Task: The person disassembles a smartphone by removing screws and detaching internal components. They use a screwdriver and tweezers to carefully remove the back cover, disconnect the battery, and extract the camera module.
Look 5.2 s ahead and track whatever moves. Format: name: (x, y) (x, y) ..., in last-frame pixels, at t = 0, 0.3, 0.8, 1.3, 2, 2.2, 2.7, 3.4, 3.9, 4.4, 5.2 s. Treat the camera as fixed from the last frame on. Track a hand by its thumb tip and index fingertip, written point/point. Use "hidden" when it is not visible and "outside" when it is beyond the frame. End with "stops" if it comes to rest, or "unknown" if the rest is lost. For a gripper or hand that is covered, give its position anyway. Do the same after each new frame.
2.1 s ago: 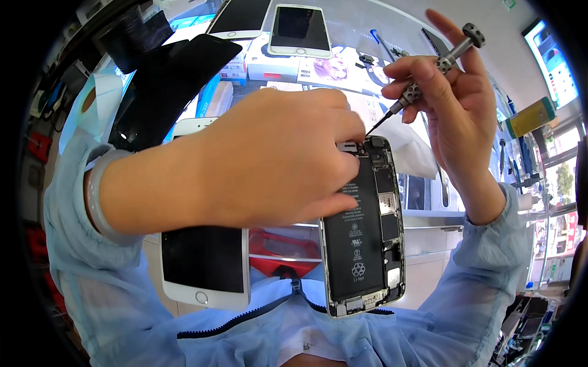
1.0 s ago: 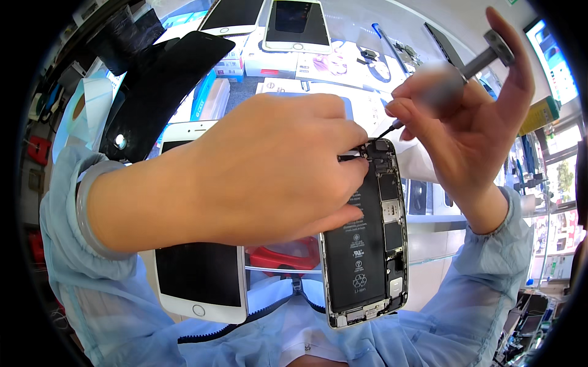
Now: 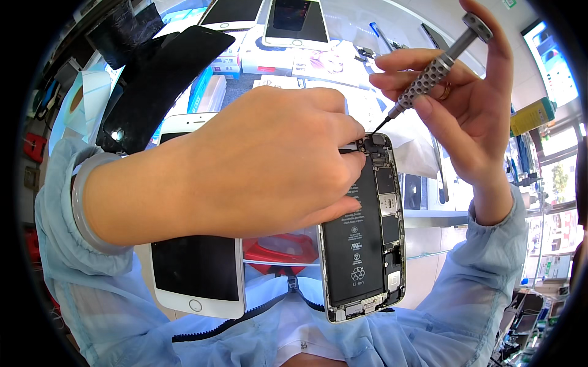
silver precision screwdriver: (427, 79) (429, 79) (438, 83) (438, 85) (454, 101) (454, 101) (454, 98) (455, 95) (458, 99) (444, 87) (455, 97)
right hand: (390, 92)/(468, 3) (399, 99)/outside (420, 102)/(479, 11) (400, 105)/(473, 10) (421, 116)/(496, 33) (421, 116)/(495, 34) (423, 111)/(500, 35) (419, 116)/(493, 28) (422, 116)/(492, 26) (428, 109)/(477, 21) (423, 118)/(495, 29)

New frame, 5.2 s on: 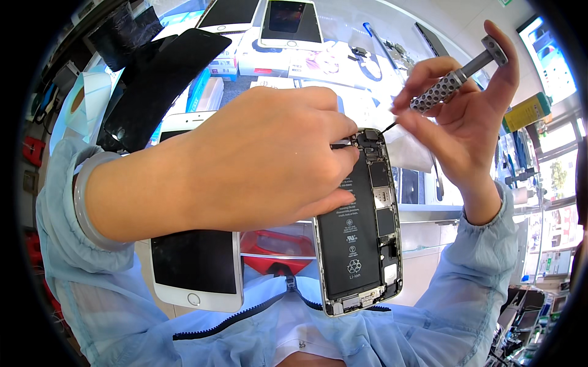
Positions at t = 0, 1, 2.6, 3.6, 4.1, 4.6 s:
silver precision screwdriver: (442, 90) (435, 92) hidden (453, 62) (426, 50) (423, 52)
right hand: (412, 112)/(479, 22) (399, 114)/(490, 32) unknown

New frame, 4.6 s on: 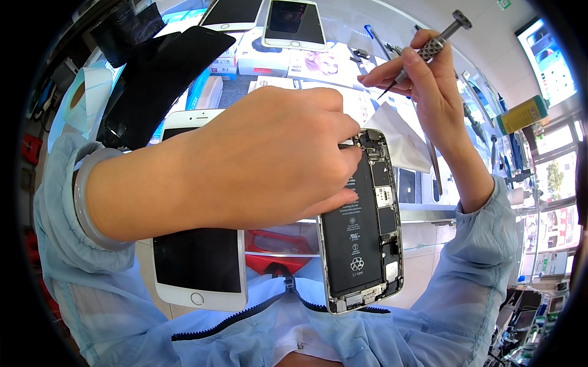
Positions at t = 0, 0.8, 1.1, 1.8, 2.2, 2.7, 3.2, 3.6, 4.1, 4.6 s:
silver precision screwdriver: (424, 55) (420, 58) (454, 82) (447, 98) (461, 77) (440, 80) (432, 75) (432, 74) (436, 74) (451, 81)
right hand: (412, 50)/(408, 47) (410, 55)/(399, 47) (465, 58)/(431, 54) (441, 99)/(429, 84) (478, 67)/(455, 54) (403, 69)/(405, 50) (426, 55)/(390, 70) (430, 49)/(399, 75) (397, 70)/(395, 72) (412, 75)/(398, 67)

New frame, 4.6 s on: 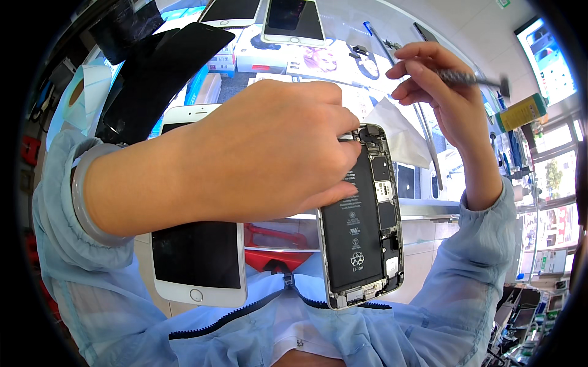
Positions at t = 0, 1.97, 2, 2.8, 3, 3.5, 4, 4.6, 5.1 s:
silver precision screwdriver: (450, 77) (409, 155) (409, 154) (405, 151) (411, 148) (409, 155) (407, 156) (414, 158) (427, 157)
right hand: (412, 71)/(398, 63) (382, 135)/(385, 125) (383, 135)/(385, 124) (385, 133)/(386, 122) (385, 132)/(387, 121) (385, 135)/(387, 123) (385, 135)/(386, 124) (386, 138)/(389, 127) (392, 133)/(399, 126)

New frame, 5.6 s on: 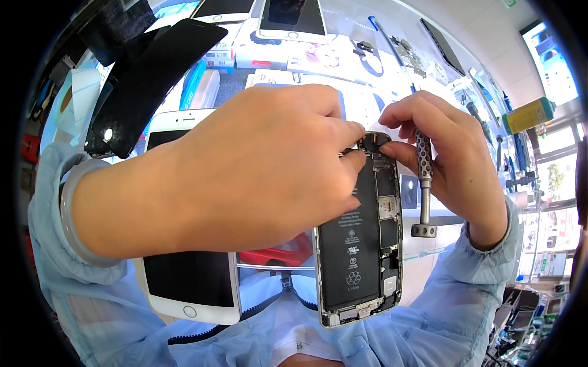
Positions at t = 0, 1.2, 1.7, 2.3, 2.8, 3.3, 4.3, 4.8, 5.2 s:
silver precision screwdriver: (424, 161) (460, 145) (471, 123) (476, 129) (473, 127) (477, 119) stops
small black camera module with flex cable: (380, 141) (416, 122) (444, 106) (457, 121) (457, 118) (442, 100) (458, 103) (464, 107) (464, 106)
left hand: (309, 200)/(334, 160) (303, 208)/(334, 165) (311, 206)/(339, 161) (324, 207)/(347, 161) (322, 205)/(347, 160) (318, 206)/(346, 159) stops
right hand: (390, 145)/(398, 125) (418, 126)/(416, 114) (454, 106)/(420, 104) (467, 112)/(426, 119) (466, 112)/(426, 116) (451, 102)/(426, 92) (465, 100)/(429, 100) (472, 103)/(434, 103) (473, 104)/(437, 102)

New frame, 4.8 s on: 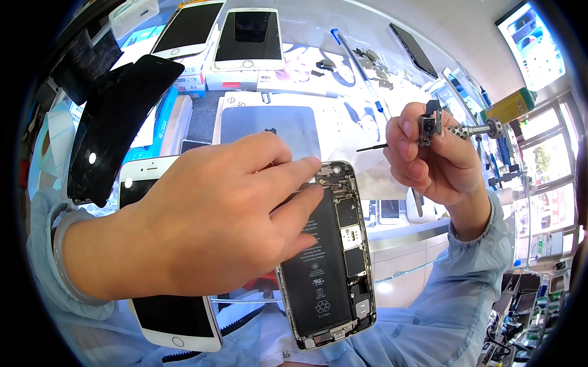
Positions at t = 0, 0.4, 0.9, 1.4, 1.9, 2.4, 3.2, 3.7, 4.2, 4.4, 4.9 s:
silver precision screwdriver: (443, 135) (445, 134) (442, 157) (432, 182) (420, 181) (438, 173) (426, 204) (424, 192) (414, 142) (439, 189) (426, 252)
small black camera module with flex cable: (429, 124) (429, 123) (414, 155) (377, 198) (375, 188) (364, 172) (363, 165) (355, 173) (347, 175) (348, 178) (349, 184)
small metal camera cover bracket: hidden hidden hidden (379, 207) (378, 203) (373, 189) (348, 211) (347, 212) (363, 156) (368, 136) (368, 136)
left hand: (279, 241)/(306, 193) (281, 241)/(308, 192) (303, 221)/(321, 180) (349, 229)/(371, 153) (338, 219)/(358, 158) (325, 205)/(351, 145) (329, 201)/(339, 115) (322, 208)/(335, 127) (315, 205)/(333, 139) (318, 213)/(334, 143) (320, 223)/(337, 153)
right hand: (439, 118)/(395, 124) (440, 119)/(397, 124) (427, 144)/(382, 166) (393, 182)/(339, 206) (393, 178)/(345, 205) (394, 175)/(354, 182) (364, 228)/(344, 178) (370, 207)/(349, 172) (378, 123)/(374, 108) (378, 159)/(402, 145) (356, 236)/(406, 268)

